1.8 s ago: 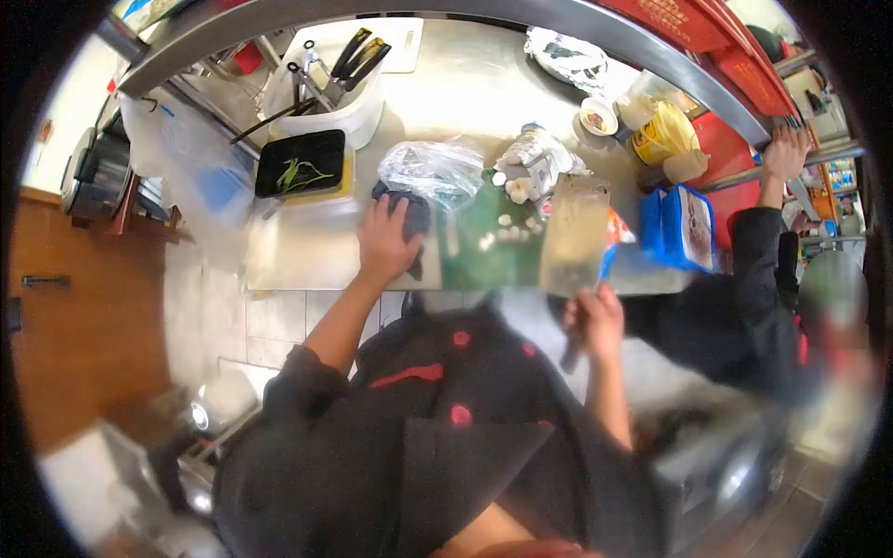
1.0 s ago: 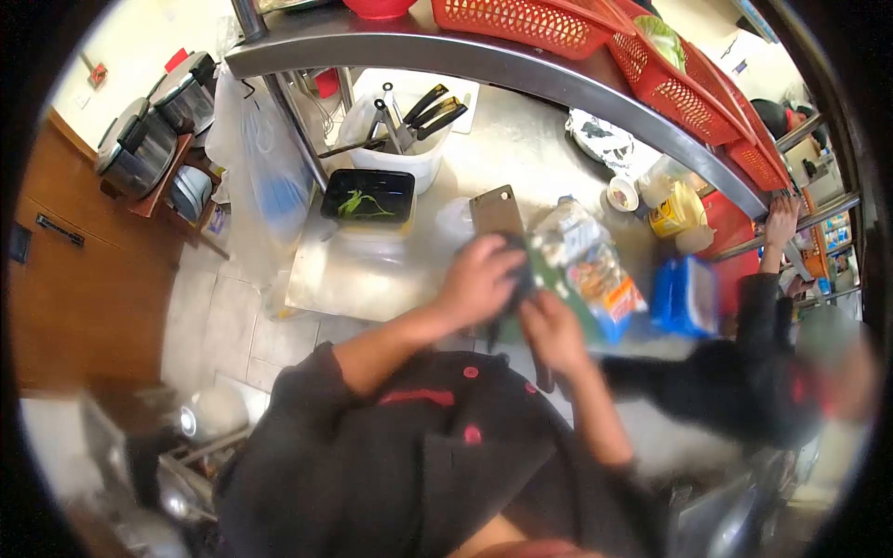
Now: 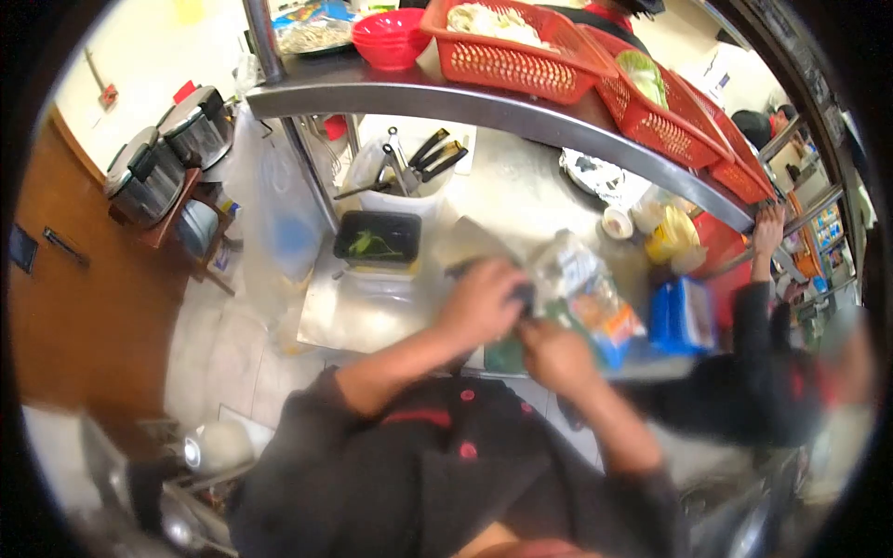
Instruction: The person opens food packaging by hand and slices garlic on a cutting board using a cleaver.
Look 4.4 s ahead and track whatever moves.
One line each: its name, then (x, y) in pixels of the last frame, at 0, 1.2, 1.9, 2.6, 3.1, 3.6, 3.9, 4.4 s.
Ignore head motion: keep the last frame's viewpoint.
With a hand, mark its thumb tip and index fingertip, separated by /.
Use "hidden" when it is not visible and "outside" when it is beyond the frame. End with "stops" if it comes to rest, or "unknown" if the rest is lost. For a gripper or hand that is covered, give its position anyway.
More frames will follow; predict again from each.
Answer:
steel cleaver: (495, 262) (514, 301) (604, 342) (580, 344) (573, 349) (581, 342) (594, 361) (564, 365)
dark blue cloth: (500, 286) (498, 282) (415, 309) stops
left hand: (514, 302)/(519, 276) (491, 275)/(496, 258) (504, 320)/(508, 304) (542, 337)/(541, 326) (540, 331)/(536, 328) (545, 331)/(548, 319) (566, 337)/(572, 318) (578, 329)/(579, 319)
right hand: (531, 348)/(519, 324) (537, 356)/(530, 328) (602, 384)/(603, 380) (595, 387)/(599, 387) (590, 383)/(592, 382) (584, 380)/(585, 384) (585, 395)/(580, 401) (559, 386)/(555, 386)

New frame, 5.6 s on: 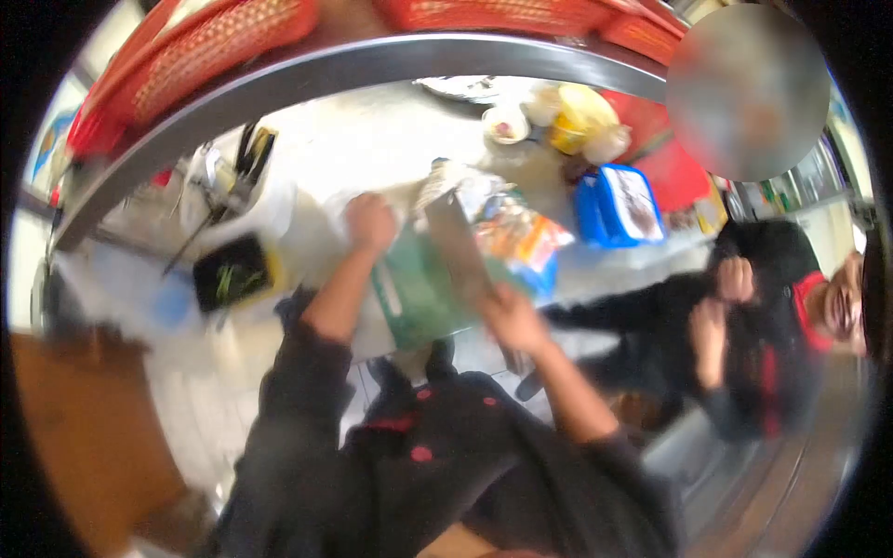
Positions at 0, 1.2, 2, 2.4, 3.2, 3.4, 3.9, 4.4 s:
steel cleaver: (459, 254) (518, 248) (511, 277) (489, 296) (452, 292) (451, 295) (450, 282) (457, 300)
left hand: (384, 208)/(379, 203) (460, 241)/(449, 232) (464, 275)/(458, 233) (420, 258)/(425, 242) (418, 282)/(417, 275) (417, 282)/(416, 275) (422, 283)/(420, 276) (423, 284)/(421, 282)
right hand: (479, 302)/(485, 309) (536, 287)/(534, 290) (531, 317)/(536, 323) (515, 337)/(521, 334) (486, 329)/(497, 325) (485, 327)/(495, 323) (474, 310)/(482, 307) (488, 332)/(497, 327)

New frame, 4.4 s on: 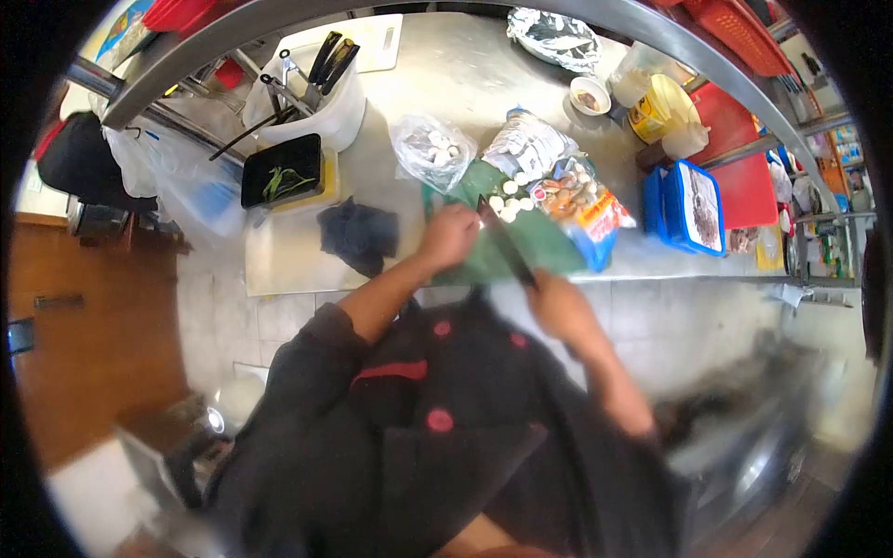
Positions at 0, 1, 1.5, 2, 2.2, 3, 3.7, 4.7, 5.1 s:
steel cleaver: (508, 247) (542, 254) (497, 259) (480, 244) (502, 238) (489, 239) (537, 265) (482, 231) (493, 245)
left hand: (476, 225)/(475, 223) (494, 206)/(493, 194) (463, 240)/(463, 232) (464, 240)/(466, 233) (473, 240)/(477, 231) (473, 238)/(475, 234) (481, 222)/(481, 206) (466, 236)/(466, 224) (468, 235)/(467, 227)
right hand: (532, 288)/(541, 285) (554, 304)/(562, 306) (521, 307)/(532, 305) (501, 286)/(511, 285) (522, 276)/(530, 276) (509, 285)/(515, 280) (550, 313)/(559, 316) (505, 271)/(511, 269) (516, 292)/(526, 291)

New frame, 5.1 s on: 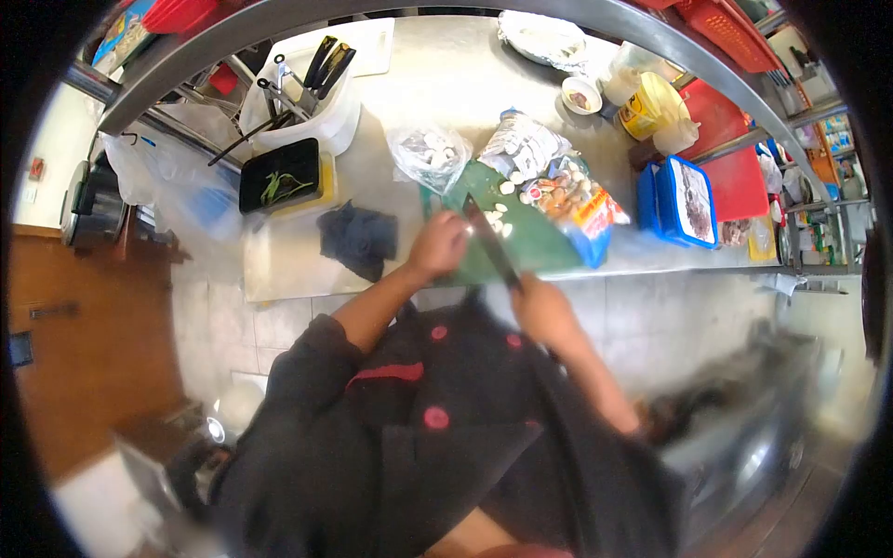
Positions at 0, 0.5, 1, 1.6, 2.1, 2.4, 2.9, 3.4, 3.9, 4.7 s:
steel cleaver: (493, 244) (481, 234) (504, 242) (497, 226) (503, 262) (509, 256) (487, 243) (505, 240) (498, 249) (500, 226)
left hand: (468, 235)/(466, 227) (464, 232)/(465, 226) (474, 234)/(477, 226) (481, 230)/(482, 220) (472, 209)/(468, 200) (462, 234)/(462, 226) (463, 236)/(463, 230) (475, 236)/(475, 226) (473, 233)/(473, 229) (480, 233)/(482, 225)
right hand: (517, 290)/(527, 288) (504, 277)/(510, 275) (529, 284)/(536, 283) (516, 265)/(522, 263) (534, 312)/(541, 308) (529, 303)/(536, 301) (509, 288)/(515, 284) (529, 286)/(536, 284) (524, 295)/(530, 293) (519, 264)/(525, 264)

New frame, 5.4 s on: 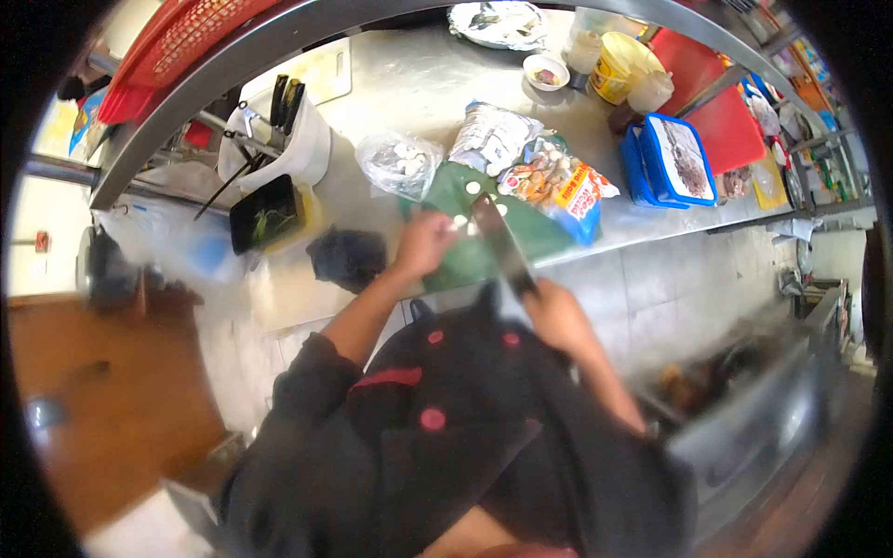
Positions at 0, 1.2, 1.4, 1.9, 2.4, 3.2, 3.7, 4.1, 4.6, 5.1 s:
steel cleaver: (504, 248) (483, 234) (478, 249) (464, 225) (488, 260) (480, 248) (468, 231) (485, 246) (474, 221) (550, 242)
left hand: (456, 233)/(449, 224) (457, 243)/(455, 234) (453, 244)/(452, 237) (453, 233)/(453, 229) (491, 176)/(489, 168) (450, 238)/(446, 229) (453, 237)/(452, 228) (459, 238)/(459, 232) (463, 227)/(464, 222) (501, 194)/(495, 184)
right hand: (530, 295)/(539, 293) (511, 274)/(519, 272) (512, 289)/(520, 286) (490, 265)/(498, 260) (532, 304)/(538, 300) (510, 289)/(520, 286) (494, 269)/(500, 266) (517, 286)/(524, 284) (504, 266)/(511, 262) (565, 294)/(570, 298)

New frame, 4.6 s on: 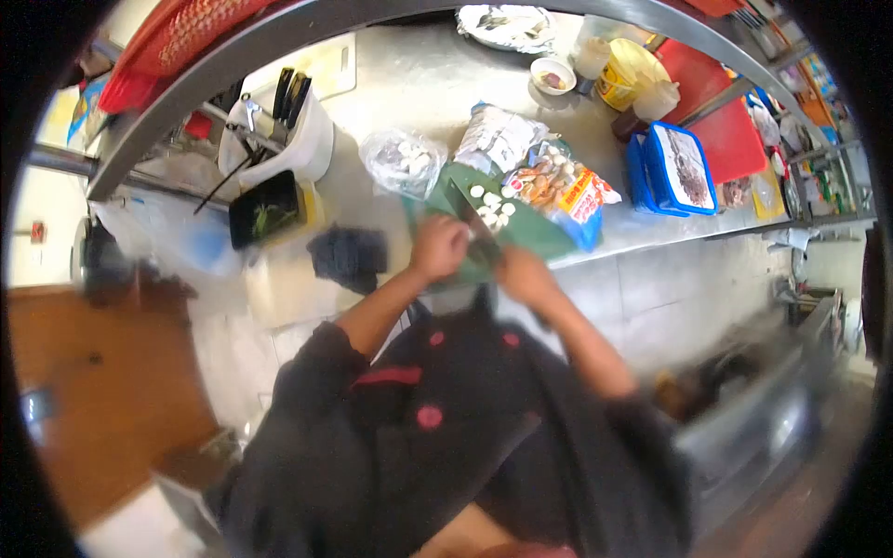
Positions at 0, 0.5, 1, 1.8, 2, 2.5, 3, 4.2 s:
steel cleaver: (476, 227) (552, 249) (508, 255) (462, 255) (464, 245) (482, 257) (479, 237) (428, 203)
bunch of white garlic pieces: (494, 211) (494, 211) (494, 211) (494, 211) (494, 211) (494, 211) (494, 211) (415, 164)
left hand: (465, 233)/(466, 228) (502, 200)/(497, 190) (458, 234)/(457, 221) (446, 246)/(443, 239) (450, 246)/(450, 238) (456, 247)/(456, 239) (463, 251)/(462, 233) (425, 164)/(414, 150)
right hand: (505, 272)/(512, 269) (566, 301)/(571, 304) (530, 303)/(539, 301) (495, 296)/(499, 294) (495, 282)/(500, 279) (512, 299)/(520, 296) (498, 273)/(505, 268) (435, 232)/(439, 230)

